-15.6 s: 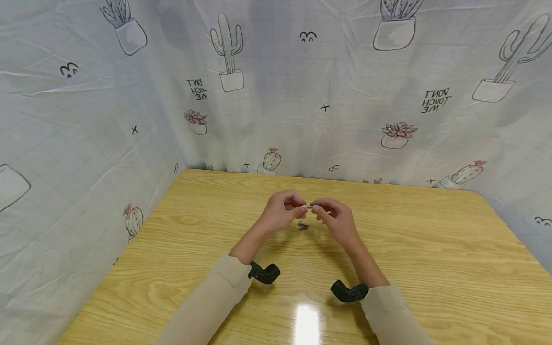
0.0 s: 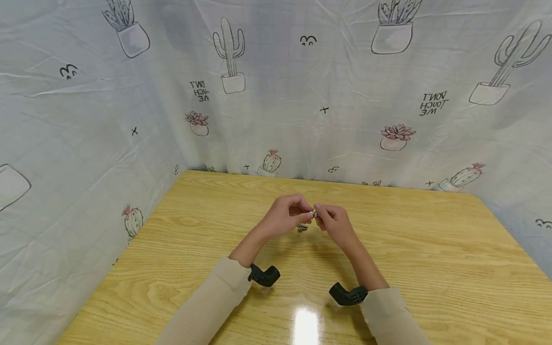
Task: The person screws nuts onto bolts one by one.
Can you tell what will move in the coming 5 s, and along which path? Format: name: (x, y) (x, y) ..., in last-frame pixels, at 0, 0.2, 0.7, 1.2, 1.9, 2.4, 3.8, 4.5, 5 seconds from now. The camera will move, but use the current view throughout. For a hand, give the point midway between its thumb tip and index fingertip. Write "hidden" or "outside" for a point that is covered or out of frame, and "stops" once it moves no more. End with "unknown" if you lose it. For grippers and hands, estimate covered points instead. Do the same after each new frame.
small silver nut: (315, 214) (316, 214) (308, 205) (312, 207) (308, 204) (312, 209) (314, 210) (308, 204) (314, 212)
left hand: (310, 216) (310, 216) (304, 207) (308, 210) (304, 207) (308, 211) (311, 212) (305, 207) (310, 214)
right hand: (315, 216) (316, 216) (305, 206) (311, 210) (306, 204) (312, 210) (312, 205) (305, 205) (315, 213)

